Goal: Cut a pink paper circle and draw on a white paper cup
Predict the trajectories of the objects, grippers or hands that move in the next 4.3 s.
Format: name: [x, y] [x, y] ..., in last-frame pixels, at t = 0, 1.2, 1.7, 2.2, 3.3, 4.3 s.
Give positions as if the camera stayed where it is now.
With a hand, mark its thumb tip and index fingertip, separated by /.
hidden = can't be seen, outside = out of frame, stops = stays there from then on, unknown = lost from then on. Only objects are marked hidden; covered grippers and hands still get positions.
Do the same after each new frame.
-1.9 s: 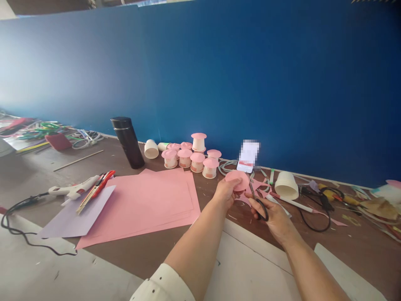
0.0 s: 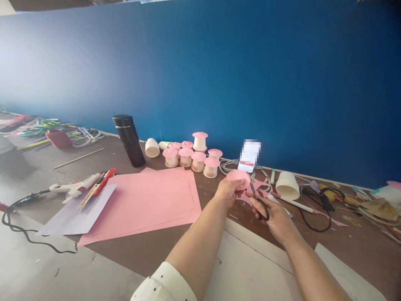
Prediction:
left hand: [246, 179]/[239, 175] [238, 175]/[234, 174] [239, 176]/[237, 175] [238, 178]/[238, 177] [239, 179]/[238, 177] [244, 179]/[241, 177]

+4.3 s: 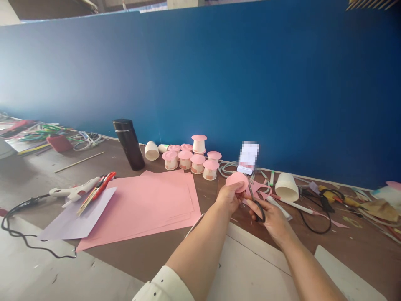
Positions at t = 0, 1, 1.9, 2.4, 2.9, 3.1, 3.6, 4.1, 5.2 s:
right hand: [248, 199]/[243, 197] [249, 199]/[244, 198] [248, 199]/[245, 200] [249, 199]/[244, 197] [249, 199]/[244, 196] [249, 199]/[245, 196] [251, 198]/[249, 206] [250, 198]/[250, 207] [250, 199]/[246, 197]

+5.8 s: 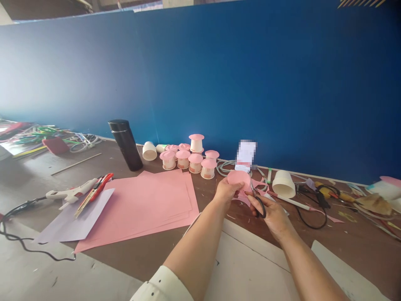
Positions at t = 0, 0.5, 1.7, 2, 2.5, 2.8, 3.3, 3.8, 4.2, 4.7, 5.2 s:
right hand: [249, 196]/[245, 197] [248, 196]/[250, 208] [248, 196]/[246, 203] [249, 196]/[246, 201] [250, 195]/[246, 200] [249, 195]/[248, 204] [249, 195]/[247, 202] [248, 196]/[246, 202] [249, 195]/[246, 200] [249, 195]/[249, 205] [249, 196]/[249, 205]

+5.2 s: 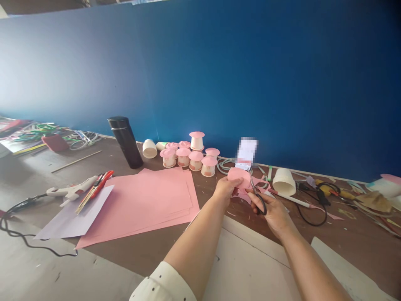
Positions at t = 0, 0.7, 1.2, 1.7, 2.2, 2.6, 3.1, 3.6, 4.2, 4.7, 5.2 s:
right hand: [249, 193]/[249, 202] [249, 193]/[247, 201] [248, 193]/[248, 203] [247, 195]/[246, 201] [247, 195]/[244, 196] [248, 194]/[248, 203] [248, 194]/[248, 202] [247, 194]/[246, 200] [247, 194]/[244, 195] [246, 195]/[242, 193] [247, 194]/[243, 191]

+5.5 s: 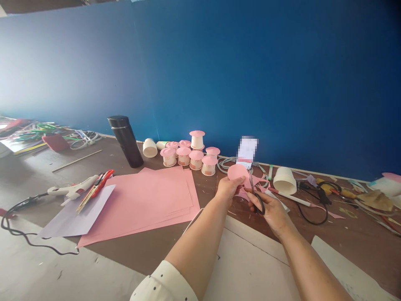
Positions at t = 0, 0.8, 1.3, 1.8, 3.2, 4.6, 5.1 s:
right hand: [248, 192]/[244, 190] [248, 192]/[244, 193] [248, 192]/[245, 196] [248, 192]/[244, 193] [248, 193]/[244, 192] [248, 192]/[244, 192] [250, 190]/[250, 201]

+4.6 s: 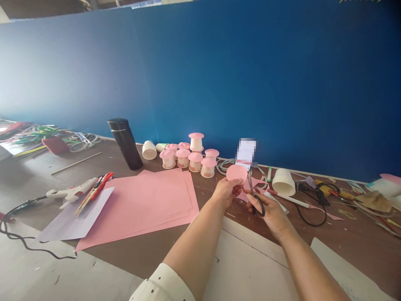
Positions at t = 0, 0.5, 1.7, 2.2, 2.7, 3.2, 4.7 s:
right hand: [247, 194]/[243, 194] [249, 192]/[249, 203] stops

